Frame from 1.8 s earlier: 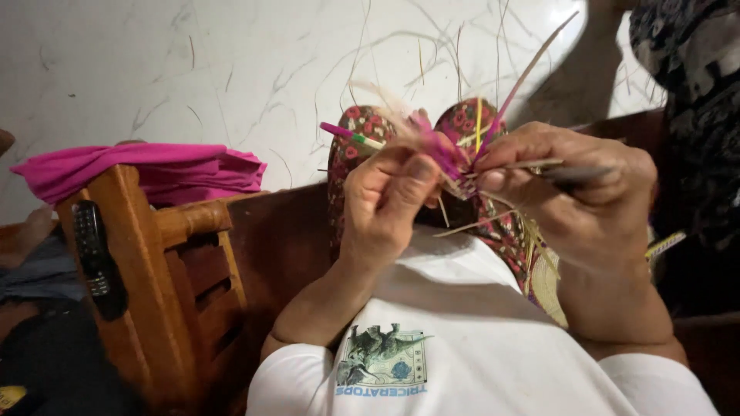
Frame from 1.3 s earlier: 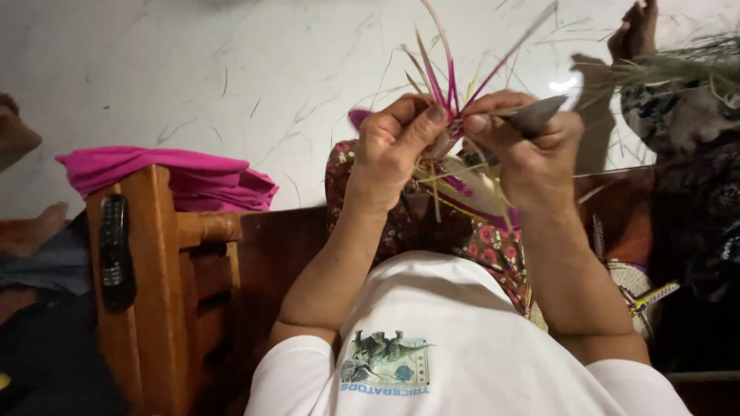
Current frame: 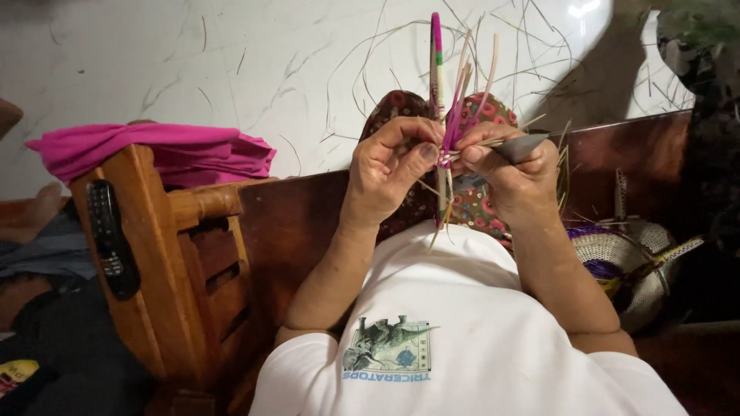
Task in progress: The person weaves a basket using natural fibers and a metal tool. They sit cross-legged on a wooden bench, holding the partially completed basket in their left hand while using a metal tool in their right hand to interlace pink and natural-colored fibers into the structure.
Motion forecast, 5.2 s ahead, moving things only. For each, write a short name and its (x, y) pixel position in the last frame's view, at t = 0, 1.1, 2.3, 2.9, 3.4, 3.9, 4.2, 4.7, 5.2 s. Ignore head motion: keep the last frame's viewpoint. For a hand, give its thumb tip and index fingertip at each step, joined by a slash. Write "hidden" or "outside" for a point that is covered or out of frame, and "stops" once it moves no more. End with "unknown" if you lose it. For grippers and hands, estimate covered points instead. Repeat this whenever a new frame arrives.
round woven fan with pink rim: (439, 121) (463, 87) (463, 90) (470, 96) (476, 99) (478, 97) (482, 97) (490, 97) (493, 101)
small metal knife: (519, 148) (499, 135) (486, 139) (489, 157) (500, 155) (500, 162) (500, 170) (517, 167) (529, 164)
left hand: (440, 144)/(439, 136) (438, 120)/(433, 120) (426, 127)/(420, 128) (439, 142)/(432, 133) (446, 144)/(441, 138) (452, 143)/(449, 128) (458, 151)/(460, 132) (473, 148)/(470, 140) (481, 148)/(477, 149)
right hand: (461, 153)/(465, 148) (455, 139)/(455, 135) (442, 144)/(439, 143) (443, 150)/(440, 151) (455, 146)/(453, 145) (458, 151)/(452, 148) (461, 160)/(454, 155) (470, 155)/(470, 147) (481, 156)/(480, 157)

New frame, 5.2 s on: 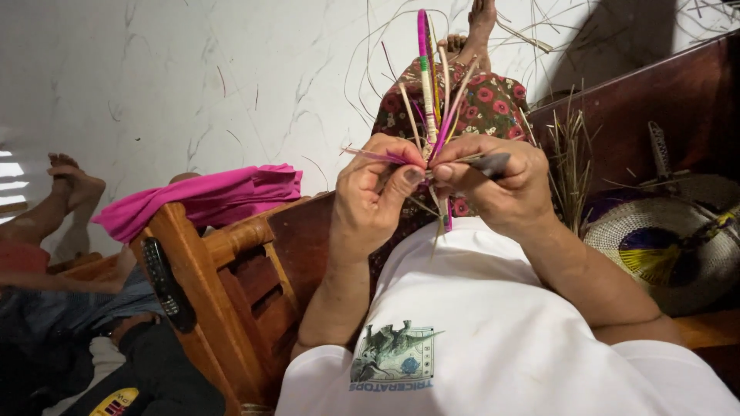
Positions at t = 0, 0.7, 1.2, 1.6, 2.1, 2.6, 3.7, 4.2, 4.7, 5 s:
round woven fan with pink rim: (431, 113) (433, 108) (419, 119) (434, 123) (448, 119) (454, 116) (500, 86) (543, 77) (535, 61) (485, 87)
small metal knife: (488, 164) (476, 212) (478, 198) (480, 203) (492, 200) (499, 200) (569, 181) (633, 159) (685, 142) (604, 156)
pink fiber offcut: hidden hidden hidden hidden hidden hidden hidden (631, 153) (672, 139) (661, 139)
left hand: (422, 165)/(424, 164) (413, 183)/(413, 180) (376, 188)/(373, 185) (424, 213)/(426, 206) (443, 212)/(449, 206) (455, 214)/(464, 208) (545, 195)/(557, 183) (610, 179)/(625, 178) (571, 165)/(579, 159) (476, 199)/(490, 197)
right hand: (438, 166)/(437, 168) (440, 209)/(433, 187) (477, 184)/(465, 180) (483, 209)/(476, 205) (494, 202)/(525, 218) (491, 217)/(488, 197) (559, 191)/(568, 212) (607, 184)/(599, 211) (639, 160)/(645, 192) (609, 158)/(614, 180)

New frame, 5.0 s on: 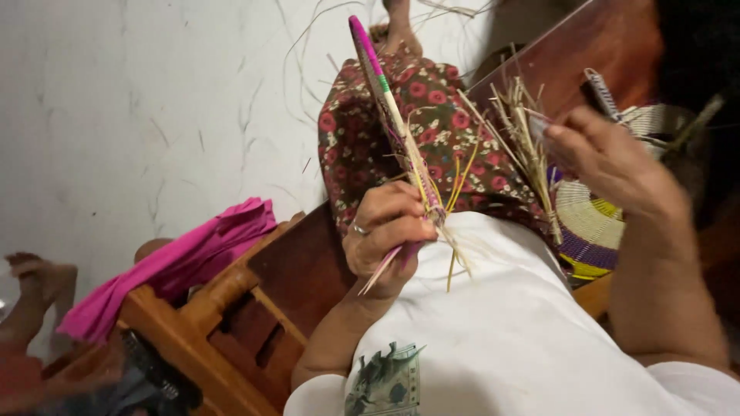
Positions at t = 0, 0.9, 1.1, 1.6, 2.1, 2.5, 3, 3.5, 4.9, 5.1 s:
round woven fan with pink rim: (393, 121) (391, 148) (393, 146) (399, 134) (413, 121) (405, 114) (400, 120) (396, 122) (428, 114) (435, 117)
small metal knife: (543, 131) (467, 203) (468, 204) (472, 208) (520, 233) (522, 212) (525, 186) (508, 189) (523, 179) (536, 173)
pink fiber offcut: (592, 103) (555, 121) stops
straw-colored fiber offcut: hidden hidden hidden hidden hidden hidden hidden hidden (528, 103) (544, 103)
left hand: (416, 243)/(432, 230) (407, 286)/(418, 257) (411, 276)/(421, 255) (427, 262)/(439, 249) (465, 258)/(472, 248) (453, 240)/(463, 229) (470, 238)/(477, 233) (472, 239)/(477, 231) (517, 215)/(528, 209) (532, 207)/(542, 203)
right hand: (549, 132)/(559, 153) (456, 212)/(461, 211) (456, 213)/(469, 216) (455, 224)/(498, 218) (479, 221)/(495, 244) (547, 179)/(561, 203) (527, 196)/(530, 191) (509, 204)/(515, 187) (536, 193)/(564, 188) (546, 188)/(564, 188)

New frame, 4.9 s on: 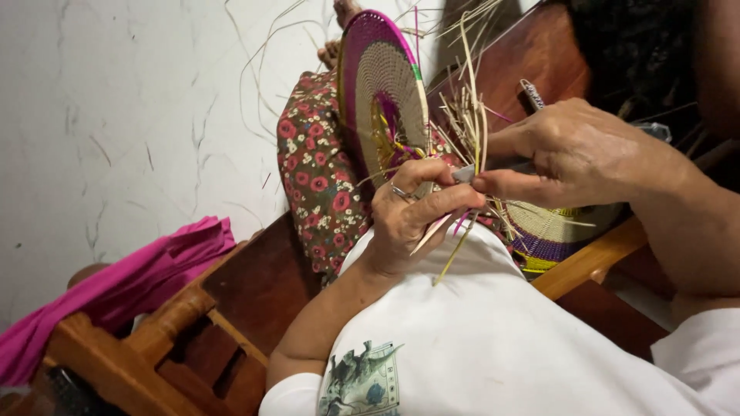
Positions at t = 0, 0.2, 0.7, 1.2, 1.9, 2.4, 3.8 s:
round woven fan with pink rim: (384, 110) (391, 113) (396, 108) (398, 115) (337, 127) (307, 143) (295, 116)
small metal knife: (474, 172) (486, 166) (489, 165) (495, 163) (412, 184) (346, 200) (338, 170)
straw-colored fiber offcut: (472, 98) (486, 98) (491, 84) (517, 112) (506, 111) stops
left hand: (471, 201)/(479, 193) (483, 193)/(492, 188) (491, 190)/(499, 186) (496, 186)/(508, 184) (291, 139)/(283, 135) (244, 188)/(235, 185) (316, 198)/(311, 195)
right hand: (487, 183)/(510, 179) (495, 180)/(511, 180) (499, 177)/(508, 177) (507, 177)/(520, 176) (483, 135)/(493, 154) (353, 195)/(363, 212) (342, 182)/(356, 199)

